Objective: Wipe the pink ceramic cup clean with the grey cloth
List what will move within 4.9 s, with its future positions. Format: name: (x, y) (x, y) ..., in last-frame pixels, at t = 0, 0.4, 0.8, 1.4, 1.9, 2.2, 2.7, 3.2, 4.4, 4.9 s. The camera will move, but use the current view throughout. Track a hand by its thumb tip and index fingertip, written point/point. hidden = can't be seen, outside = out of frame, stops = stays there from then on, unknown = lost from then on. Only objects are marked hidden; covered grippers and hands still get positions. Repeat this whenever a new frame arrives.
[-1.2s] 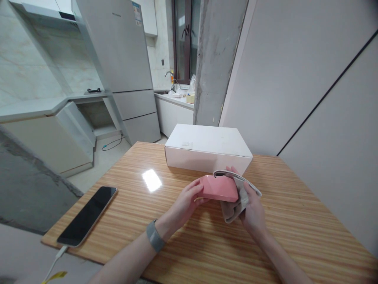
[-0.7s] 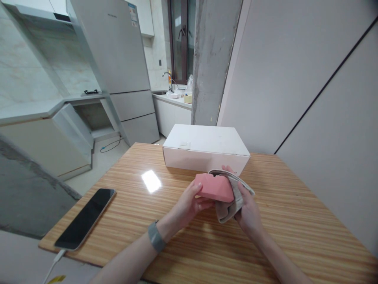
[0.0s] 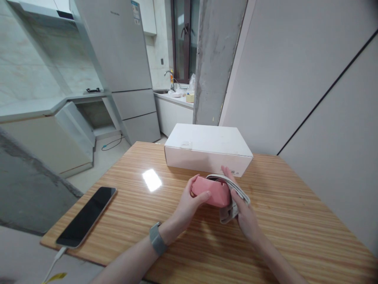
pink ceramic cup: (211, 192) (220, 190) (220, 195) (216, 191) (220, 199) (218, 197) (221, 204) (217, 207) (215, 200) (208, 197)
grey cloth: (233, 196) (241, 196) (239, 193) (238, 198) (242, 195) (241, 193) (243, 194) (232, 192) (228, 186) (227, 192)
left hand: (210, 192)/(200, 175) (205, 187)/(205, 178) (213, 196)/(210, 181) (201, 183)/(205, 181) (216, 203)/(209, 184) (221, 205)/(205, 180) (214, 201)/(223, 201) (218, 206)/(217, 188) (217, 205)/(214, 183) (207, 188)/(205, 179)
right hand: (230, 186)/(224, 170) (241, 178)/(230, 170) (238, 178)/(228, 170) (236, 182)/(227, 170) (241, 180)/(230, 171) (243, 178)/(231, 169) (246, 183)/(232, 169) (229, 196)/(227, 173) (228, 181)/(218, 177) (226, 188)/(217, 174)

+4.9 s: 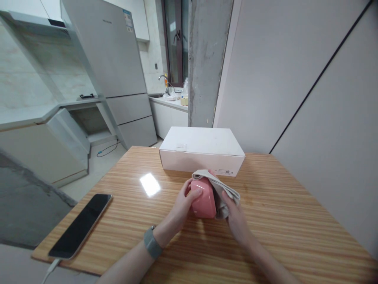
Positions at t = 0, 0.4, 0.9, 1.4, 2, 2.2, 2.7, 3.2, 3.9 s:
left hand: (201, 189)/(200, 180) (206, 196)/(198, 177) (208, 199)/(201, 182) (211, 205)/(199, 180) (206, 197)/(199, 180) (206, 198)/(194, 174) (210, 206)/(197, 179) (213, 213)/(197, 175) (207, 201)/(194, 173)
right hand: (219, 188)/(210, 174) (209, 197)/(209, 174) (224, 183)/(214, 182) (223, 183)/(211, 186) (227, 181)/(202, 183) (226, 180)/(202, 181) (225, 182)/(203, 184) (225, 180)/(207, 179) (224, 180)/(207, 174)

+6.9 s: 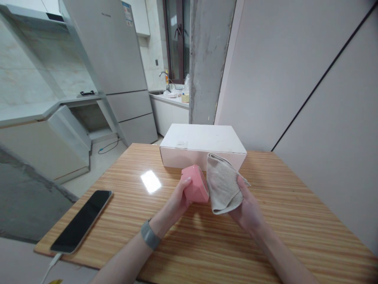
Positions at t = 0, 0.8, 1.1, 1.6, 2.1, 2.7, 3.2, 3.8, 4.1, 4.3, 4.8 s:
pink ceramic cup: (196, 184) (203, 192) (202, 187) (198, 183) (194, 181) (201, 186) (249, 189) (261, 194) stops
grey cloth: (224, 185) (220, 190) (223, 191) (226, 188) (248, 222) (279, 254) (282, 258) stops
left hand: (190, 177)/(195, 173) (204, 191)/(200, 175) (211, 198)/(190, 168) (208, 199)/(186, 163) (204, 191)/(185, 163) (211, 199)/(194, 169) (262, 209)/(242, 166) (275, 213)/(259, 176) (277, 214)/(260, 176) (278, 209)/(259, 174) (203, 228)/(202, 245)
right hand: (236, 174)/(220, 173) (222, 185)/(208, 179) (229, 177)/(213, 176) (232, 174)/(222, 171) (251, 199)/(242, 202) (298, 219)/(280, 211) (315, 239)/(308, 233) (318, 252)/(306, 245) (317, 241)/(306, 239) (302, 236)/(290, 233) (204, 242)/(202, 254)

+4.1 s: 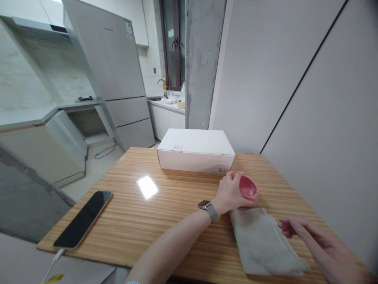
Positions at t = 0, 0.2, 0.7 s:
left hand: (260, 206)/(246, 174) (259, 201)/(244, 172) (195, 220)/(195, 235)
right hand: (288, 225)/(282, 226) (275, 220)/(268, 220) (196, 231)/(194, 243)

